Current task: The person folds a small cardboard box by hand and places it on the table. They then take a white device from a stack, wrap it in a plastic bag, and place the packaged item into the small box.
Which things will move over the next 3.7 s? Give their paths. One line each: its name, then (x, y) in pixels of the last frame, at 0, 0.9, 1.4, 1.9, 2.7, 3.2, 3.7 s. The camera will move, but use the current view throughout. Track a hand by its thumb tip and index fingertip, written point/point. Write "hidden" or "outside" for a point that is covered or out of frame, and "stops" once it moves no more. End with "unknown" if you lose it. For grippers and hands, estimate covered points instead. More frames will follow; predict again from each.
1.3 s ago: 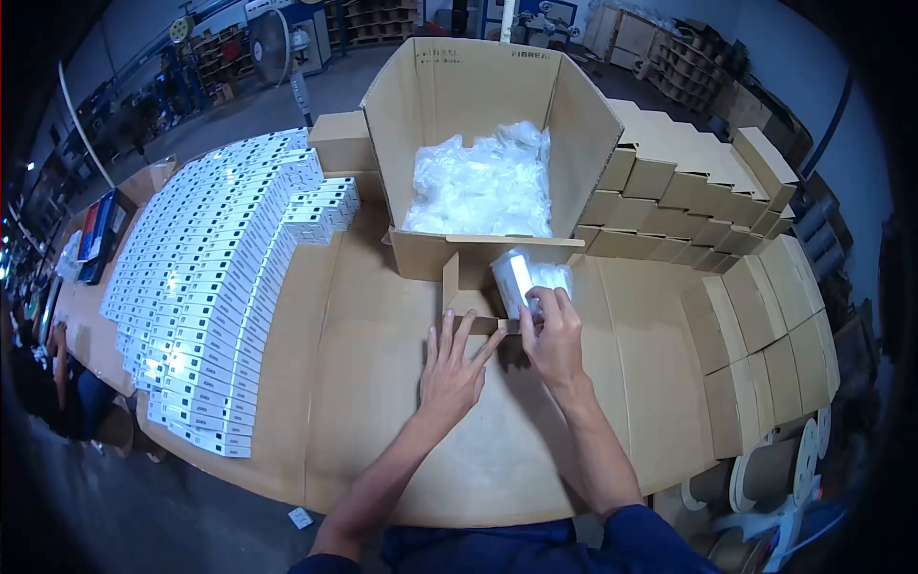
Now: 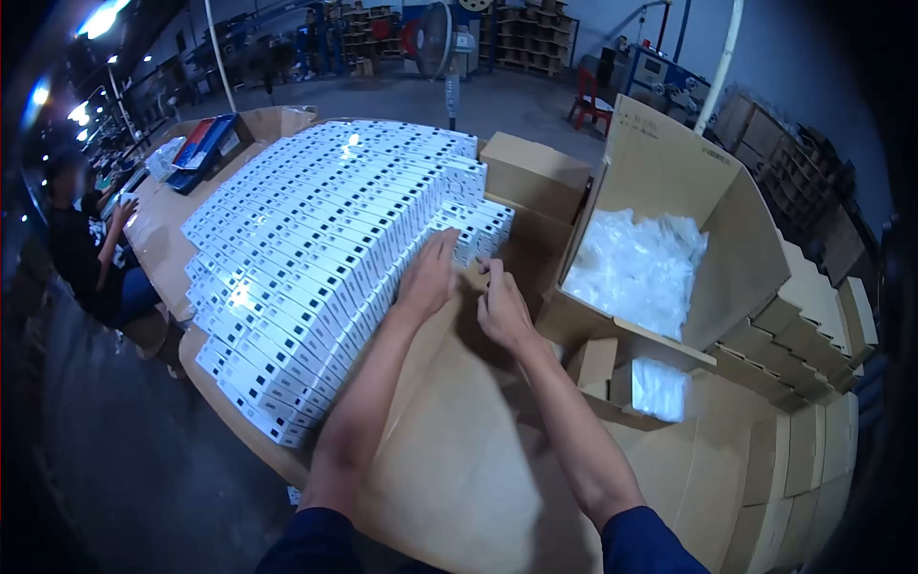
flat white device box: hidden (494, 302) (731, 308) (749, 329) (641, 436) (627, 489) (614, 501)
clear plastic bag: hidden hidden hidden (631, 226) (613, 469) (581, 509) (594, 521)
left hand: (452, 270)/(454, 233) (482, 339)/(496, 325) (637, 243)/(648, 235) (635, 203)/(635, 180) (598, 452)/(589, 457) (567, 484)/(558, 479) (610, 506)/(612, 502)
right hand: (488, 294)/(485, 261) (515, 319)/(507, 292) (728, 329)/(719, 318) (739, 350)/(736, 334) (630, 452)/(622, 452) (616, 506)/(604, 506) (595, 521)/(594, 517)

